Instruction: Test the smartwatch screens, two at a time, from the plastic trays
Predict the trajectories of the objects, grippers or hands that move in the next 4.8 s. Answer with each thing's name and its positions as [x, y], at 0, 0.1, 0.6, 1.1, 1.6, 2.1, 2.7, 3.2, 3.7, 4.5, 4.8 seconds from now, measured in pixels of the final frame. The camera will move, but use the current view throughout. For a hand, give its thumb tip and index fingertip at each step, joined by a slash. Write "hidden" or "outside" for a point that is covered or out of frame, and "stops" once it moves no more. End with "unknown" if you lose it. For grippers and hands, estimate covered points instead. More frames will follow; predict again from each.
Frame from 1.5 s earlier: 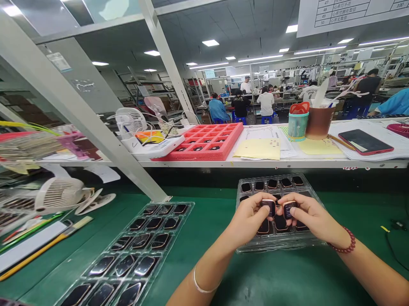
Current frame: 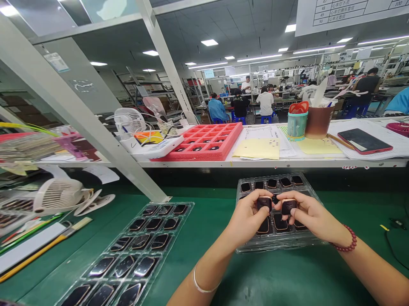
left hand: [270, 209]/[274, 197] [269, 212]/[273, 196] [269, 211]/[272, 194] [269, 208]/[274, 197] [264, 216]/[272, 192] [271, 210]/[273, 193] [270, 208]/[273, 196] unknown

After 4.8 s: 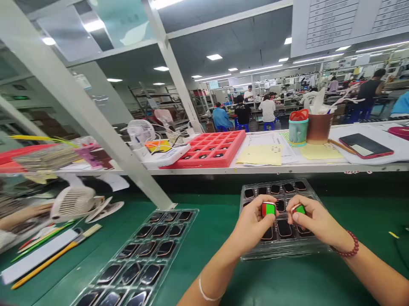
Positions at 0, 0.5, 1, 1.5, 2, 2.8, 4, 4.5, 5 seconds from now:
square rose-gold smartwatch: [298, 212] [291, 210] [295, 211] [293, 212] [290, 207] [291, 202] [295, 210] stops
left hand: [276, 217]/[277, 202] [271, 204]/[276, 195] [273, 216]/[276, 194] [273, 214]/[276, 201] [275, 217]/[274, 191] [266, 197]/[273, 193] [278, 216]/[281, 201] [277, 215]/[280, 201] [276, 212]/[279, 203]
right hand: [290, 215]/[288, 213] [293, 213]/[286, 207] [292, 220]/[283, 203] [293, 217]/[282, 203] [290, 219]/[283, 194] [294, 207]/[284, 197] [290, 216]/[284, 205] [290, 217]/[284, 207] [291, 218]/[282, 208]

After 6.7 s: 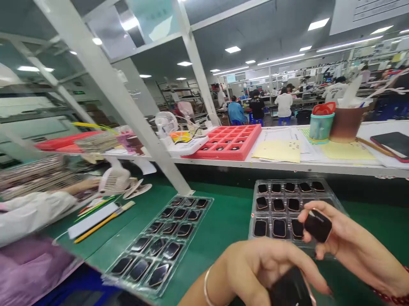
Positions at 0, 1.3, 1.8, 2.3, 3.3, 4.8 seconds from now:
square rose-gold smartwatch: hidden [288, 208] [278, 220] [263, 238] [284, 205] [292, 207]
square rose-gold smartwatch: [318, 225] [314, 210] [335, 219] [364, 232] [310, 208] [306, 210]
right hand: [328, 220]/[307, 207] [311, 208]/[301, 201] unknown

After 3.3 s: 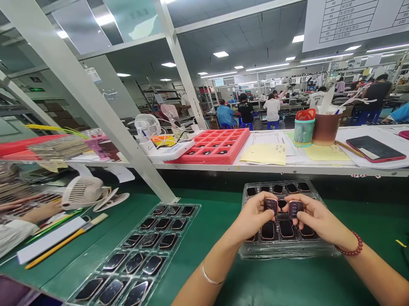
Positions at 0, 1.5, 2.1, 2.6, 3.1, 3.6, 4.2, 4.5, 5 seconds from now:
square rose-gold smartwatch: [271, 207] [278, 208] [272, 207] [248, 196] [296, 203] [300, 204] hidden hidden hidden
square rose-gold smartwatch: [295, 208] [291, 210] [293, 208] [312, 180] [310, 195] [314, 204] stops
square rose-gold smartwatch: [250, 233] [250, 233] [250, 233] [250, 233] [250, 234] [251, 234] [264, 206] [265, 207] [262, 210]
square rose-gold smartwatch: [268, 230] [268, 230] [268, 230] [268, 230] [268, 230] [268, 230] [283, 206] [287, 204] [291, 209]
left hand: [277, 214]/[278, 202] [277, 210]/[278, 197] [276, 211]/[278, 200] [251, 195]/[252, 193] [295, 198]/[297, 198] [259, 222]/[260, 221] [272, 206]/[271, 196] [266, 206]/[269, 189] [259, 209]/[271, 195]
right hand: [294, 213]/[285, 200] [295, 214]/[285, 199] [291, 209]/[284, 199] [307, 183]/[303, 182] [307, 190]/[306, 192] [281, 223]/[278, 224] [282, 203]/[277, 197] [291, 205]/[282, 195] [294, 209]/[282, 199]

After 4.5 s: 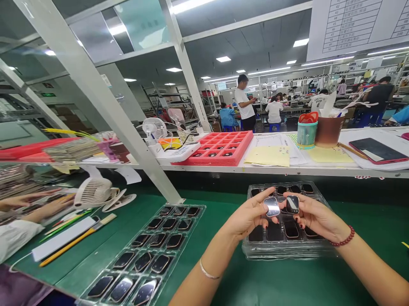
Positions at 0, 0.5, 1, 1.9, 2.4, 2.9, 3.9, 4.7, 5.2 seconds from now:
square rose-gold smartwatch: [292, 204] [295, 209] [290, 211] [293, 215] stops
left hand: [272, 206]/[274, 189] [266, 208]/[276, 195] [273, 214]/[277, 199] [279, 212]/[281, 207] [279, 214]/[282, 209] [278, 212]/[282, 210] [275, 208]/[280, 208] [278, 215]/[281, 206] [278, 214]/[281, 208]
right hand: [296, 205]/[286, 195] [299, 208]/[287, 199] [289, 213]/[281, 201] [288, 215]/[282, 209] [290, 216]/[283, 211] [290, 211]/[283, 211] [291, 214]/[280, 211] stops

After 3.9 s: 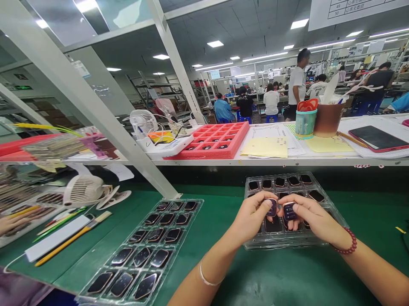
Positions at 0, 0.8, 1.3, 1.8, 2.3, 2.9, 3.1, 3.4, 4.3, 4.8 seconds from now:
square rose-gold smartwatch: [271, 207] [270, 206] [271, 206] [270, 206] [268, 204] stops
square rose-gold smartwatch: [290, 211] [292, 209] [292, 209] [292, 209] [290, 209] [291, 208] [290, 209] [291, 207] [291, 200] [292, 201]
left hand: [274, 201]/[278, 200] [277, 208]/[279, 199] [276, 207]/[279, 201] [276, 207]/[279, 201] [273, 208]/[277, 197] [273, 208]/[275, 197] [272, 211]/[275, 195] [274, 209]/[276, 197] [267, 210]/[276, 192] [274, 208]/[276, 195]
right hand: [290, 206]/[279, 204] [290, 210]/[280, 202] [289, 209]/[280, 204] [289, 209]/[280, 204] [290, 214]/[278, 199] [291, 212]/[278, 199] [292, 217]/[278, 200] [291, 211]/[279, 199] [296, 209]/[282, 190] [292, 206]/[282, 193]

